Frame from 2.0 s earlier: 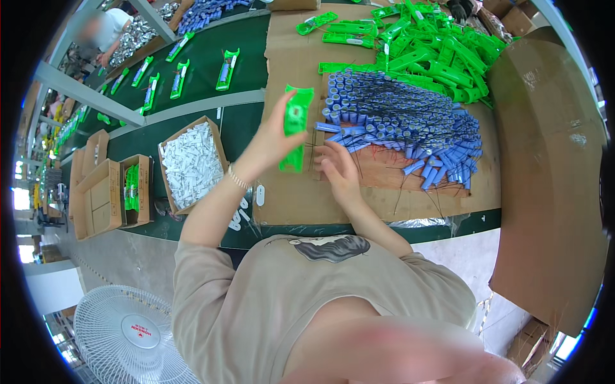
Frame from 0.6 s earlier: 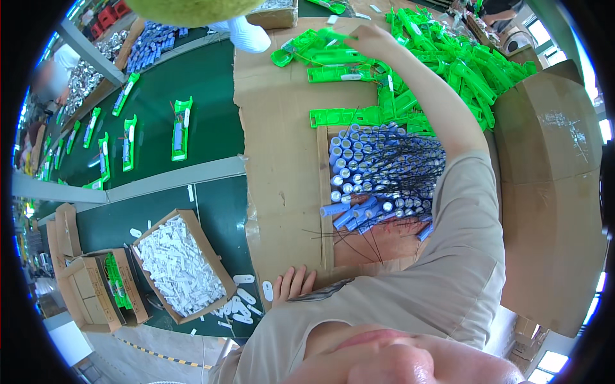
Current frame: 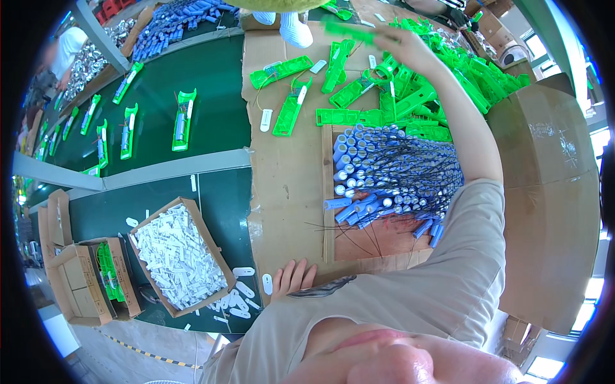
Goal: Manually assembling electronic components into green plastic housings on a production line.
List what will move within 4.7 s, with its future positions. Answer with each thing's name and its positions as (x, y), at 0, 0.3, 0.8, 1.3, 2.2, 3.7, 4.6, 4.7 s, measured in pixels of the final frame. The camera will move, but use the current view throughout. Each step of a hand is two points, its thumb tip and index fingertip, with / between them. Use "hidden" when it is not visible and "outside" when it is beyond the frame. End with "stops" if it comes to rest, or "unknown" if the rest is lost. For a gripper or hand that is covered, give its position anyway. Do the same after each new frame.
green plastic housing: (350, 34) (368, 28) hidden hidden hidden hidden hidden hidden
green plastic housing with wired white cover: (282, 71) (282, 71) (282, 71) (282, 71) (282, 71) (243, 79) outside (322, 383)
green plastic housing with wired white cover: (337, 65) (337, 65) (317, 74) (294, 83) (326, 96) stops
green plastic housing: hidden hidden (313, 34) (293, 46) (310, 66) hidden hidden hidden
left hand: (315, 287)/(313, 268) (318, 286)/(314, 268) (319, 284)/(315, 268) (320, 287)/(317, 270) (318, 288)/(315, 268) (323, 283)/(321, 266) (285, 311)/(288, 268) (294, 326)/(304, 280)
right hand: (375, 46)/(375, 35) (367, 42)/(374, 46) (324, 56)/(320, 56) (301, 71)/(307, 58) (332, 85)/(329, 66) (273, 72)/(268, 54) (354, 316)/(329, 298) (342, 320)/(317, 301)

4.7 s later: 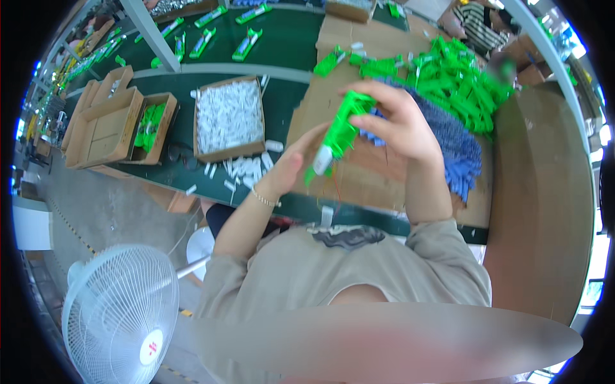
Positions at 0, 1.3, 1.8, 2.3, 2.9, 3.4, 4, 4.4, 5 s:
green plastic housing with wired white cover: (339, 134) (263, 171) (265, 172) (316, 192) (327, 216) (312, 236) (297, 190) (288, 190) (290, 189)
left hand: (315, 150)/(333, 131) (264, 164)/(277, 151) (276, 173)/(266, 148) (314, 212)/(314, 181) (312, 207)/(307, 179) (315, 219)/(317, 185) (299, 201)/(298, 182) stops
right hand: (362, 111)/(352, 84) (339, 206)/(338, 200) (341, 196)/(347, 189) (336, 184)/(336, 174) (332, 193)/(331, 175) (318, 206)/(308, 190) (307, 211)/(310, 209) (351, 133)/(353, 127) (321, 172)/(318, 160)

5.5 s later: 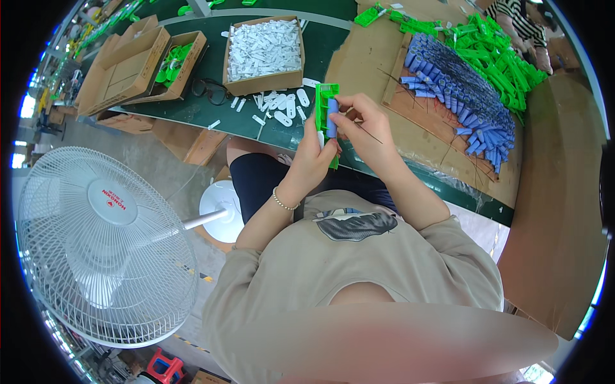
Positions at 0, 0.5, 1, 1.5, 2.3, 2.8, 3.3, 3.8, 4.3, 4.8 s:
green plastic housing with wired white cover: (327, 123) (273, 122) (250, 117) (249, 109) (263, 83) (277, 88) (290, 86) (296, 96) outside outside
blue battery with wires: (332, 118) (271, 116) (247, 110) (247, 101) (261, 79) (275, 84) (291, 79) (298, 85) outside outside
small white plastic clip: hidden hidden hidden (262, 44) (299, 95) (308, 103) (296, 68) (309, 79) hidden hidden
left hand: (332, 139)/(330, 117) (287, 133)/(286, 121) (264, 126)/(264, 119) (264, 117)/(264, 113) (293, 99)/(279, 86) (302, 106)/(292, 94) (301, 101)/(302, 93) (307, 113)/(314, 102) (256, 110)/(249, 95) outside
right hand: (337, 119)/(338, 103) (282, 107)/(274, 97) (266, 47)/(260, 44) (268, 48)/(263, 44) (299, 92)/(300, 87) (314, 101)/(320, 98) (303, 68)/(309, 75) (308, 73)/(303, 73) outside (341, 2)/(340, 8)

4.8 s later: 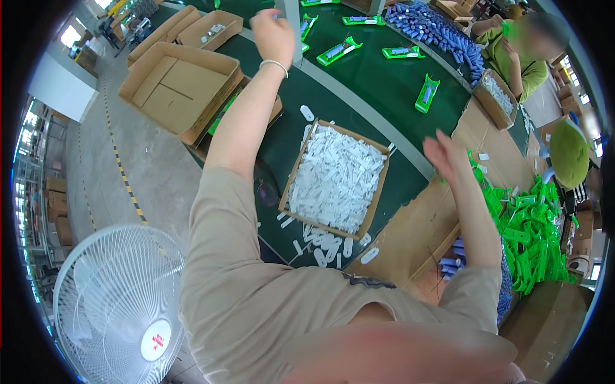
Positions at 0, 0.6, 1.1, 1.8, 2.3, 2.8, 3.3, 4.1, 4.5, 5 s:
green plastic housing with wired white cover: (487, 189) (487, 189) (487, 189) (487, 189) (487, 189) (487, 189) (487, 189) (507, 194) (409, 286) (366, 250)
green housing with blue battery: (306, 27) (304, 24) (304, 19) (337, 42) (334, 42) (333, 45) (333, 45) (333, 45) (333, 45) hidden
blue battery with wires: hidden (465, 249) (462, 248) (449, 260) (446, 261) (447, 264) hidden hidden hidden hidden
left hand: (286, 27)/(286, 21) (307, 53)/(304, 46) (315, 34)/(313, 35) (349, 47)/(347, 43) (331, 51)/(326, 47) (366, 18)/outside (387, 296)/(401, 289) (331, 280)/(339, 272) (350, 286)/(352, 268) (360, 268)/(400, 256)
right hand: (440, 133)/(434, 136) (476, 256)/(477, 247) (465, 255)/(466, 246) (452, 263)/(451, 255) (451, 264)/(449, 257) (453, 271)/(451, 264) (482, 273)/(483, 268) (509, 213)/(518, 204) (432, 307)/(449, 286) (396, 301)/(404, 255)

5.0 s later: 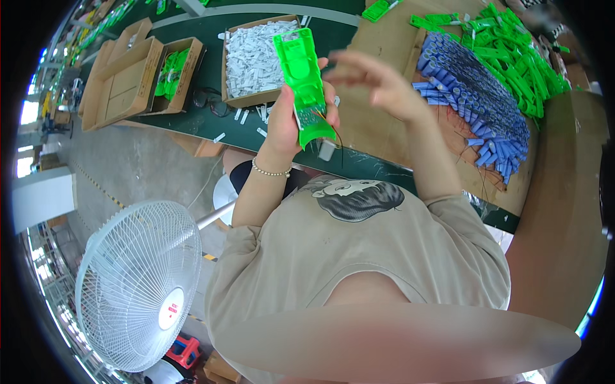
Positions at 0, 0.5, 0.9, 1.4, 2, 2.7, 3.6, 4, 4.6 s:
green plastic housing with wired white cover: (305, 86) (257, 75) (307, 91) (342, 117) (341, 135) (346, 141) (329, 107) (332, 107) (337, 105)
left hand: (283, 83)/(330, 67) (256, 81)/(264, 61) (310, 97)/(318, 86) (339, 129)/(348, 109) (337, 121)/(328, 94) (332, 115)/(331, 105) (329, 115)/(335, 96) (332, 106)/(338, 90) (346, 118)/(341, 87)
right hand: (357, 111)/(334, 64) (334, 138)/(324, 132) (401, 120)/(367, 102) (365, 117)/(368, 135) (353, 122)/(347, 102) (362, 120)/(345, 101) (348, 109)/(347, 109) (341, 130)/(346, 132) (358, 126)/(361, 126)

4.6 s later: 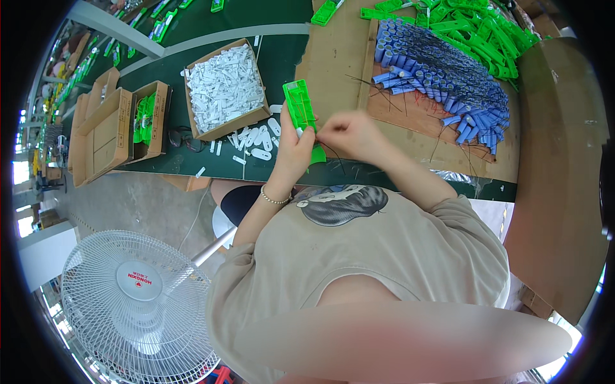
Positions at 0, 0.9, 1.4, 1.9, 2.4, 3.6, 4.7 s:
green plastic housing with wired white cover: (303, 118) (297, 125) (291, 134) (277, 135) (261, 154) (247, 156) (240, 86)
blue battery with wires: hidden (309, 119) (296, 130) (281, 130) (263, 151) (246, 147) (244, 75)
left hand: (312, 129)/(301, 101) (309, 144)/(276, 95) (304, 149)/(272, 103) (295, 147)/(260, 108) (279, 165)/(250, 124) (262, 156)/(234, 133) (255, 165)/(240, 146)
right hand: (325, 135)/(329, 134) (320, 109)/(319, 100) (299, 131)/(298, 108) (288, 130)/(288, 110) (261, 131)/(253, 122) (249, 126)/(249, 120) (257, 48)/(257, 52)

